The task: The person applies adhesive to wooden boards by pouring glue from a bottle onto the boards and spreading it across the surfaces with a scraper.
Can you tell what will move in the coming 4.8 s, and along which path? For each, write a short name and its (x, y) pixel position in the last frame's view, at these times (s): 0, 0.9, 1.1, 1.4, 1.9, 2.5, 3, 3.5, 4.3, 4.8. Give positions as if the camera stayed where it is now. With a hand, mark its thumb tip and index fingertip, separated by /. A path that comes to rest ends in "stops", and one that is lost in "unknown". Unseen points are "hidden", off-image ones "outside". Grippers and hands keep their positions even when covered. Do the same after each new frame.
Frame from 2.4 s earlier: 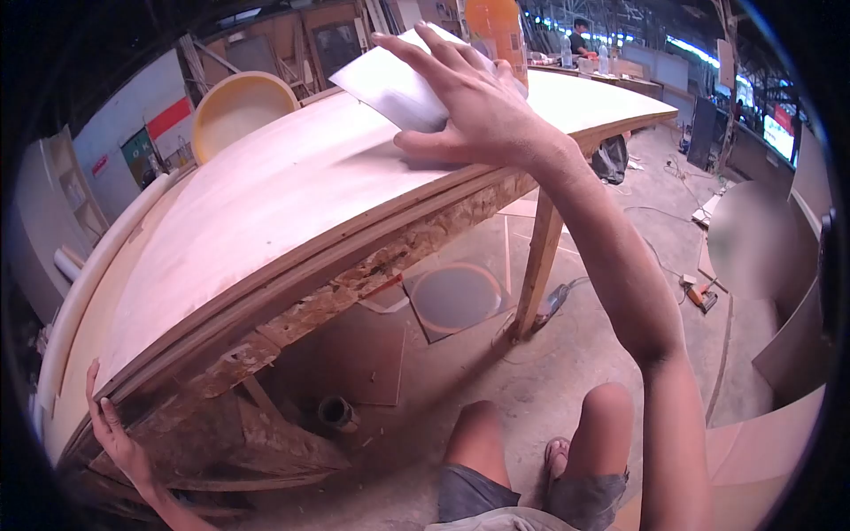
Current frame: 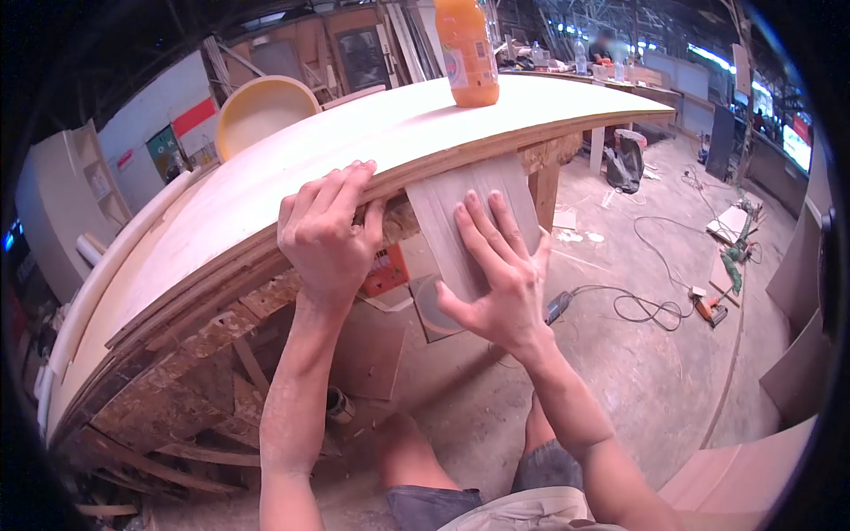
grey wood-grain glue scraper: (475, 223) (525, 209) (521, 192) (527, 189) (538, 259) (569, 352) (587, 341) (515, 363) (483, 427) (477, 436)
plastic bottle of amber glue: (466, 46) (466, 46) (466, 46) (466, 46) (466, 46) (449, 45) (359, 1) (178, 515) (337, 437) (337, 435)
right hand: (446, 282)/(460, 210) (502, 262)/(506, 190) (505, 250)/(508, 179) (511, 246)/(510, 179) (539, 296)/(539, 250) (598, 347)/(571, 342) (625, 341)/(591, 332) (537, 363)/(521, 352) (503, 423)/(487, 405) (496, 431)/(476, 414)

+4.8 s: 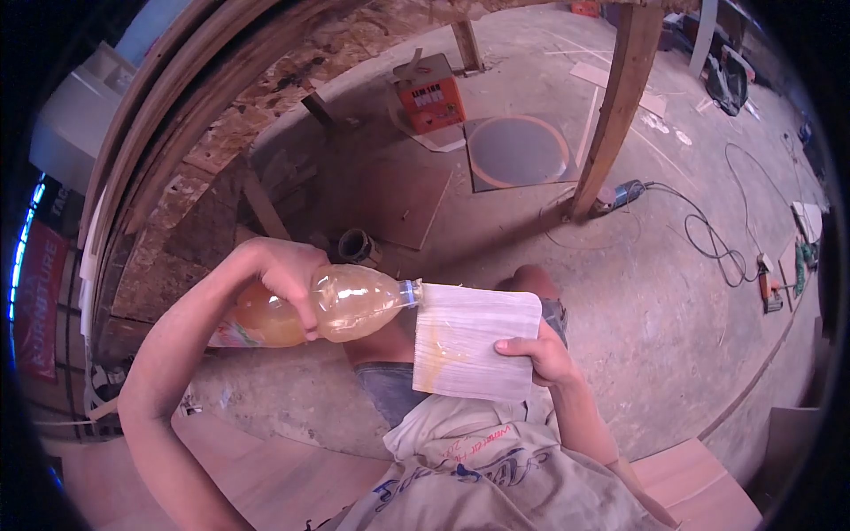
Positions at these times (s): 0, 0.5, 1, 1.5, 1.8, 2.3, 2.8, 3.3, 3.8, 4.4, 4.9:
grey wood-grain glue scraper: (477, 342) (480, 328) (541, 205) (510, 186) (578, 203) (654, 288) (641, 262) (601, 258) (522, 265) (131, 320) (133, 228)
plastic bottle of amber glue: (308, 308) (313, 303) (372, 296) (406, 255) (441, 261) (454, 292) stops
left hand: (305, 332)/(323, 314) (310, 331)/(330, 305) (375, 327)/(395, 284) (426, 267)/(420, 226) (454, 262)/(434, 249) (469, 315)/(450, 299) (120, 193)/(81, 190) (123, 188)/(98, 185) (103, 241)/(85, 222) stops
right hand: (500, 346)/(485, 311) (505, 330)/(496, 293) (568, 234)/(563, 199) (532, 206)/(532, 178) (606, 220)/(587, 200) (707, 336)/(675, 277) (697, 298)/(668, 244) (660, 282)/(623, 234) (586, 321)/(552, 248) (150, 339)/(123, 289) (147, 276)/(127, 241)

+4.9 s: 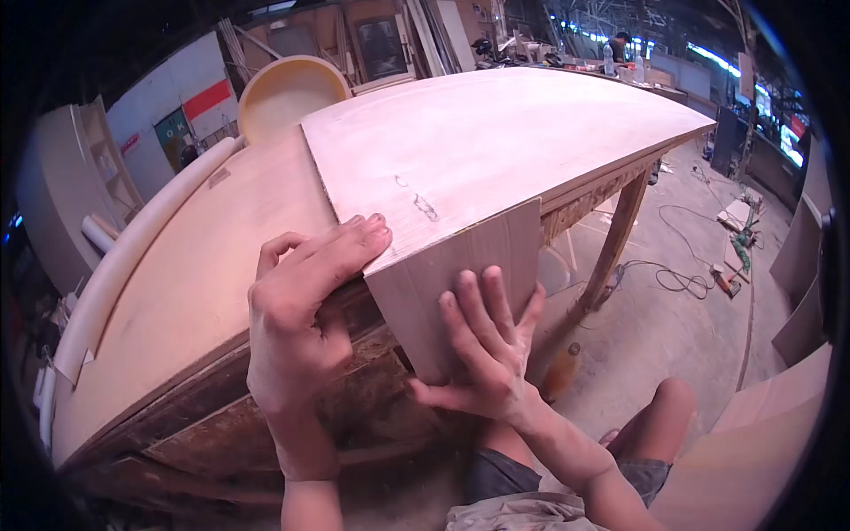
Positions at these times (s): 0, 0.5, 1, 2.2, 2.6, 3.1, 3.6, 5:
grey wood-grain glue scraper: (458, 285) (464, 305) (547, 272) (598, 230) (610, 235) (648, 219) (653, 206) (673, 201)
left hand: (325, 299)/(380, 236) (322, 301)/(381, 235) (333, 308)/(381, 238) (462, 294)/(382, 248) (431, 282)/(386, 251) (405, 280)/(377, 246) (409, 281)/(381, 247) (383, 280)/(365, 245)
right hand: (422, 374)/(443, 302) (443, 414)/(452, 326) (507, 356)/(536, 265) (575, 301)/(598, 219) (600, 312)/(609, 227) (631, 278)/(647, 208) (643, 269)/(650, 200) (657, 252)/(671, 190)

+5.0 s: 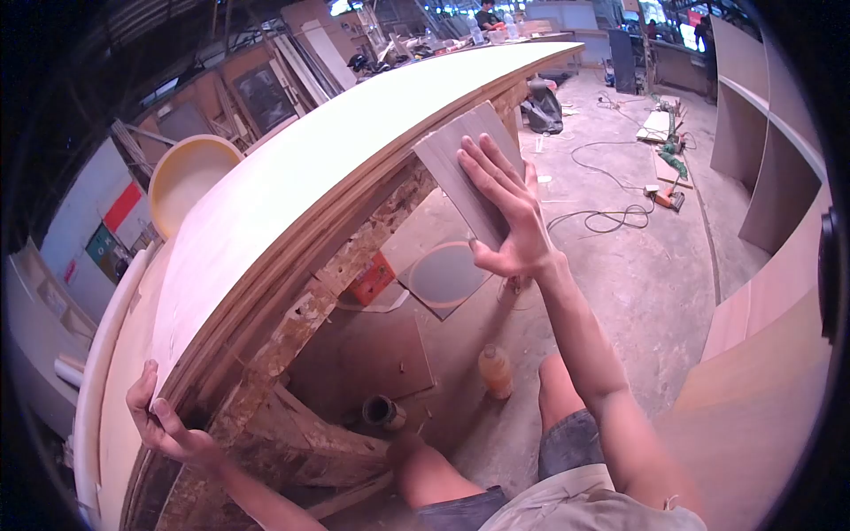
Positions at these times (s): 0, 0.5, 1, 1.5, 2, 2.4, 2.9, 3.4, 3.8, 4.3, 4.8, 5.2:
grey wood-grain glue scraper: (473, 170) (469, 179) (497, 148) (543, 185) (525, 166) (460, 144) (480, 154) (484, 162) (497, 157) (511, 128) (493, 152) (481, 148)
left hand: (156, 399)/(152, 373) (156, 399)/(149, 373) (157, 401)/(149, 375) (154, 401)/(146, 374) (398, 162)/(376, 115) (395, 157)/(390, 138) (396, 158)/(390, 138) (394, 161)/(387, 141) (394, 161)/(387, 139) (395, 161)/(388, 141) (398, 171)/(393, 136) (392, 178)/(391, 139)
right hand: (478, 242)/(459, 159) (487, 243)/(461, 166) (507, 206)/(487, 135) (617, 203)/(548, 161) (526, 232)/(526, 147) (447, 215)/(452, 136) (493, 224)/(467, 154) (489, 226)/(470, 153) (510, 218)/(488, 151) (520, 185)/(503, 123) (505, 218)/(486, 145) (493, 214)/(471, 146)

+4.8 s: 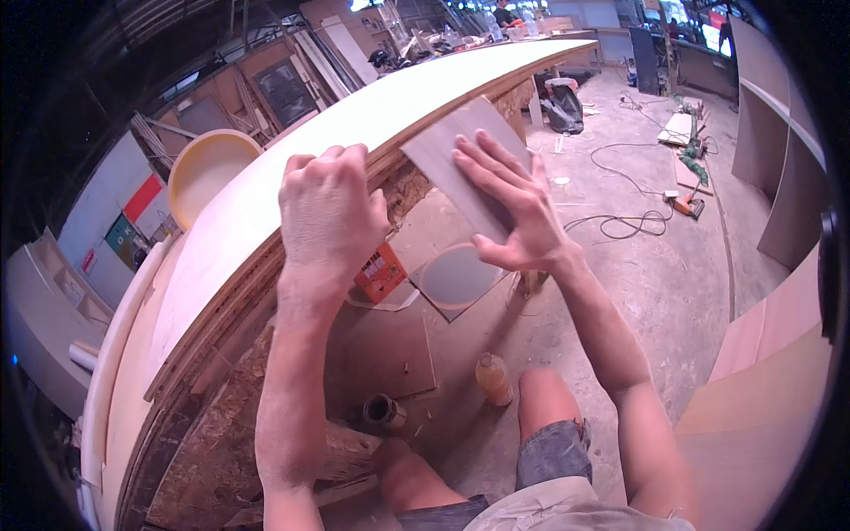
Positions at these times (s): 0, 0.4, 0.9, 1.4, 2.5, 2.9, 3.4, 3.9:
grey wood-grain glue scraper: (470, 163) (456, 160) (479, 174) (450, 175) hidden hidden hidden hidden
plastic bottle of amber glue: (493, 378) (493, 378) (493, 378) (493, 378) hidden hidden hidden (629, 372)
left hand: (366, 188)/(360, 152) (356, 197)/(358, 156) (340, 194)/(358, 154) (345, 195)/(357, 159) (594, 472)/(579, 443) outside outside/(685, 511) (745, 505)/(732, 439)
right hand: (484, 233)/(461, 156) (470, 229)/(445, 158) (496, 234)/(468, 163) (466, 251)/(435, 174) unknown

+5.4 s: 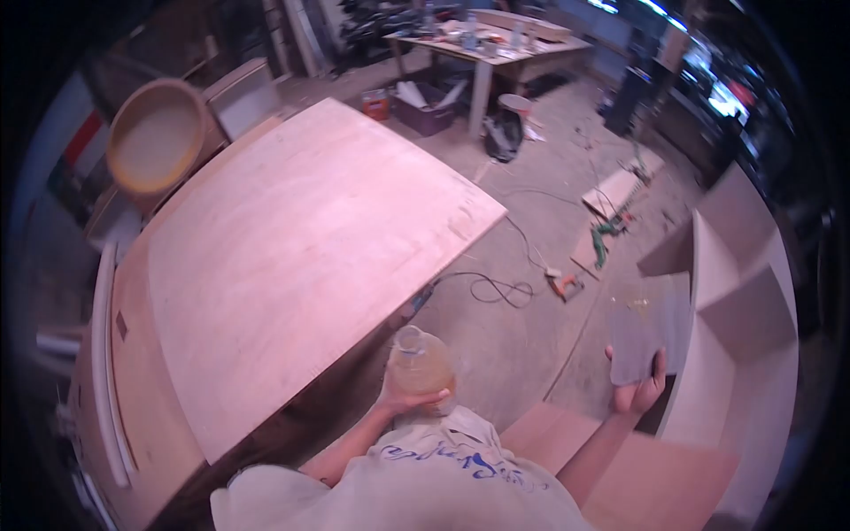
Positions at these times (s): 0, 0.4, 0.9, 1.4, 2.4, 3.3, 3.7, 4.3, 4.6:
grey wood-grain glue scraper: (649, 328) (602, 334) hidden hidden (587, 280) (251, 176) (213, 191) (350, 104) (331, 155)
plastic bottle of amber glue: (420, 369) (439, 401) (479, 444) (406, 407) (292, 140) (155, 302) (134, 343) (140, 402) (137, 400)
left hand: (443, 395)/(425, 352) (464, 386)/(435, 376) (493, 409)/(473, 424) (422, 392)/(393, 400) (310, 143)/(301, 136) (165, 297)/(156, 283) (139, 335)/(126, 337) (136, 393)/(131, 409) (163, 419)/(158, 438)
right hand: (664, 355)/(656, 330) (608, 329)/(604, 332) (544, 306)/(547, 308) (538, 279)/(540, 281) (578, 274)/(573, 282) (262, 171)/(265, 168) (223, 179)/(225, 178) (352, 101)/(356, 100) (340, 153)/(335, 153)

